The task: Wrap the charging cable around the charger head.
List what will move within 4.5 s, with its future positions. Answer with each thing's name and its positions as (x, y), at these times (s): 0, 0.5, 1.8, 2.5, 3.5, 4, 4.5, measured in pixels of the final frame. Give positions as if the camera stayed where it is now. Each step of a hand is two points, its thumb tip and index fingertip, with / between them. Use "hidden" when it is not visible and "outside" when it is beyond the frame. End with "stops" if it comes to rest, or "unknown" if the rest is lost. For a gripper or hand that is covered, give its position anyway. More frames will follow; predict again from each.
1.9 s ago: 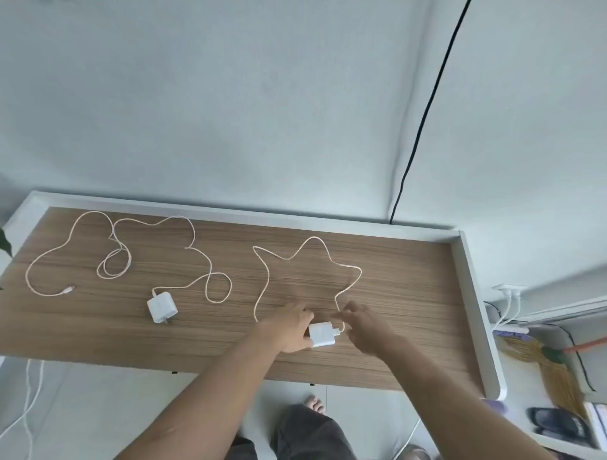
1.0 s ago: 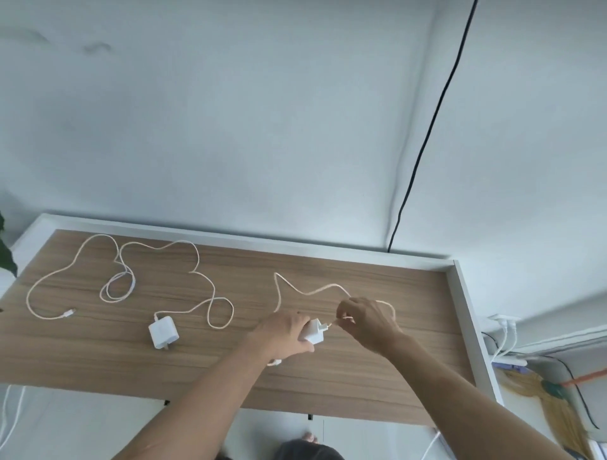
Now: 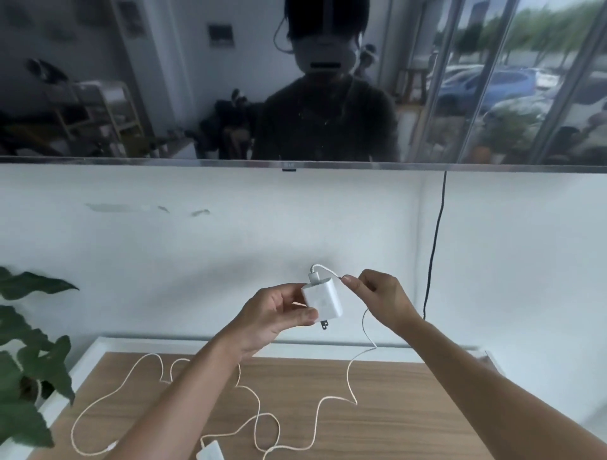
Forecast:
white charger with cable: (322, 300) (280, 252) (277, 244) (301, 297) (294, 263) (297, 280) (319, 307)
left hand: (315, 314)/(321, 295) (282, 267)/(280, 256) (277, 258)/(282, 247) (302, 312)/(306, 296) (292, 279)/(299, 268) (298, 292)/(299, 283) (319, 318)/(324, 308)
right hand: (343, 278)/(376, 294) (334, 319)/(339, 338) (328, 302)/(330, 324) (325, 273)/(321, 275) (325, 314)/(324, 340) (330, 314)/(358, 328) (331, 281)/(331, 281)

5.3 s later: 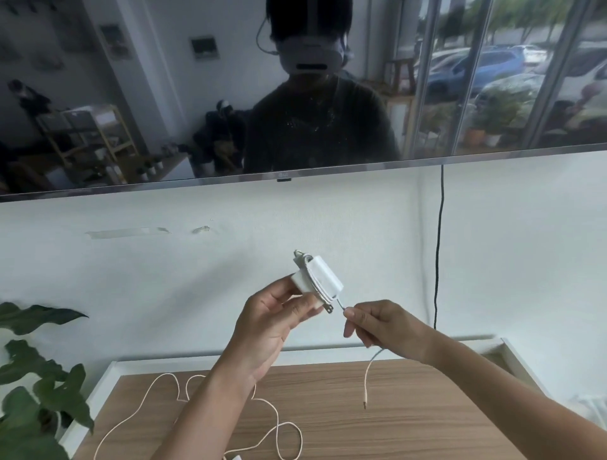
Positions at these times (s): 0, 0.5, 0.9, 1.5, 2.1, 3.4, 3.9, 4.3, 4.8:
white charger with cable: (319, 279) (310, 292) (323, 313) (351, 327) (326, 293) (326, 282) (329, 281) (329, 288) (325, 300)
left hand: (316, 301)/(321, 286) (313, 305)/(313, 289) (324, 324)/(330, 309) (345, 336)/(350, 319) (324, 308)/(329, 297) (329, 299)/(332, 279) (335, 296)/(335, 288) (335, 300)/(336, 293) (331, 310)/(332, 301)
right hand: (345, 309)/(348, 337) (344, 331)/(367, 344) (348, 287)/(346, 291) (360, 293)/(368, 301) (358, 339)/(355, 337) (349, 291)/(346, 293) (351, 291)/(341, 280) (352, 300)/(338, 287) (344, 310)/(343, 295)

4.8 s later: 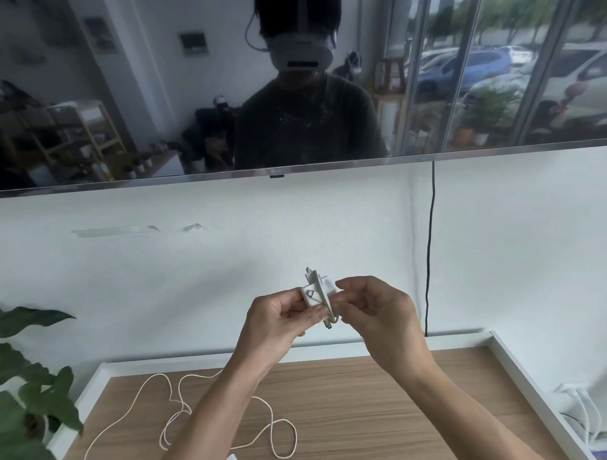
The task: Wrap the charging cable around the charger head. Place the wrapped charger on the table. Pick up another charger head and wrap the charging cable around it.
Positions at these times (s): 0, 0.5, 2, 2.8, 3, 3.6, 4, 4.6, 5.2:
white charger with cable: (320, 295) (330, 310) (375, 437) (373, 454) (366, 458) outside stops
white charger with cable: (231, 456) (231, 456) (231, 456) (232, 456) outside outside outside outside (81, 408)
left hand: (325, 306)/(327, 297) (324, 313)/(330, 298) outside/(251, 455) outside/(231, 458) outside/(229, 456) outside/(260, 444) outside outside/(208, 430) (157, 379)/(151, 360)
right hand: (339, 306)/(338, 291) (358, 316)/(343, 287) (376, 458)/(376, 426) outside/(372, 440) outside/(367, 451) (287, 453)/(275, 411) (254, 443)/(252, 449) (255, 397)/(248, 415) (222, 435)/(221, 446)

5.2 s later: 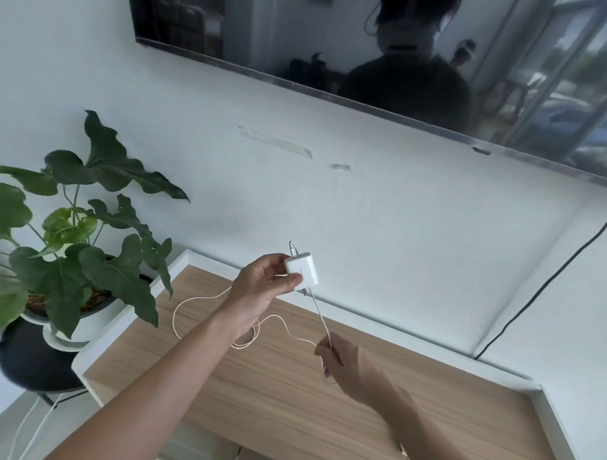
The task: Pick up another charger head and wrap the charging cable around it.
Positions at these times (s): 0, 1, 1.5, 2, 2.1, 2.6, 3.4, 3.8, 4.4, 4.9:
white charger with cable: (302, 271) (311, 298) (333, 276) (308, 250) (312, 258) (345, 295) (307, 245) (323, 268) (349, 286) (322, 255)
left hand: (301, 280)/(295, 263) (307, 307)/(311, 285) (327, 289)/(329, 260) (309, 257)/(306, 238) (312, 266)/(312, 244) (329, 295)/(345, 276) (304, 249)/(306, 233) (319, 270)/(325, 258) (338, 286)/(354, 260) (319, 260)/(322, 241)
right hand: (324, 351)/(321, 358) (348, 255)/(334, 264) (351, 258)/(354, 271) (324, 309)/(332, 323) (331, 303)/(333, 312) (362, 262)/(369, 258) (325, 312)/(327, 330) (355, 280)/(347, 286) (368, 265)/(367, 277) (338, 318)/(332, 338)

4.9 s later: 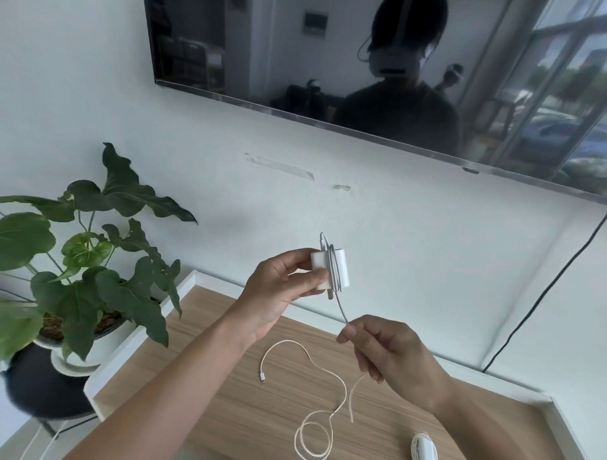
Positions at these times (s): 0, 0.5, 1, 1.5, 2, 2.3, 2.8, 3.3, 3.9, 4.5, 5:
white charger with cable: (330, 269) (337, 287) (351, 311) (325, 265) (333, 292) (352, 317) (346, 266) (329, 275) (354, 305) (352, 271) (342, 281)
left hand: (328, 274)/(329, 256) (332, 289)/(341, 279) (336, 310)/(353, 294) (322, 270)/(323, 258) (327, 297)/(336, 287) (345, 314)/(358, 298) (337, 273)/(347, 256) (325, 278)/(327, 264) (352, 312)/(359, 288) (343, 278)/(349, 260) (337, 285)/(342, 268)
right hand: (347, 328)/(342, 348) (371, 300)/(365, 307) (373, 296)/(377, 299) (341, 322)/(343, 351) (368, 301)/(363, 307) (376, 290)/(382, 283) (353, 310)/(345, 332) (360, 321)/(376, 342) (380, 273)/(381, 275) (353, 306)/(349, 326) (369, 333)/(381, 350)

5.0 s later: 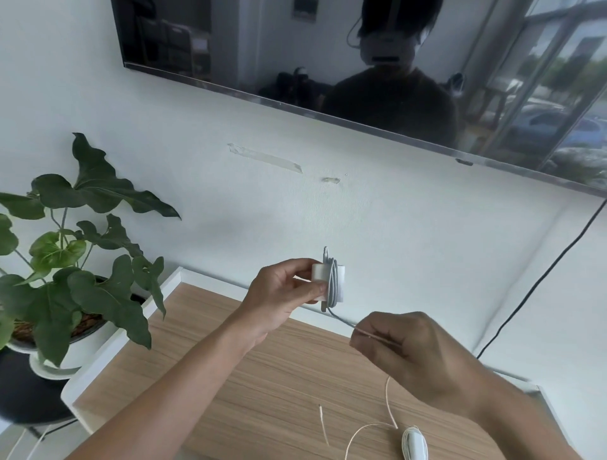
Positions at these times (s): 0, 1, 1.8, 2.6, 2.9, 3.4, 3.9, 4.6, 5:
white charger with cable: (328, 283) (354, 320) (320, 272) (351, 319) (361, 307) (337, 278) (333, 299) (367, 328) (365, 310)
left hand: (324, 286)/(329, 268) (344, 319)/(358, 300) (316, 279)/(320, 262) (340, 317)/(352, 295) (344, 309)/(359, 286) (330, 287)/(337, 270) (331, 303)/(337, 287) (353, 328)/(366, 302) (355, 315)/(364, 290)
right hand: (356, 340)/(369, 357) (355, 298)/(352, 314) (350, 338)/(359, 362) (372, 272)/(375, 275) (358, 300)/(357, 316) (353, 334)/(356, 368) (381, 341)/(389, 357) (385, 288)/(394, 296) (370, 305)/(363, 331)

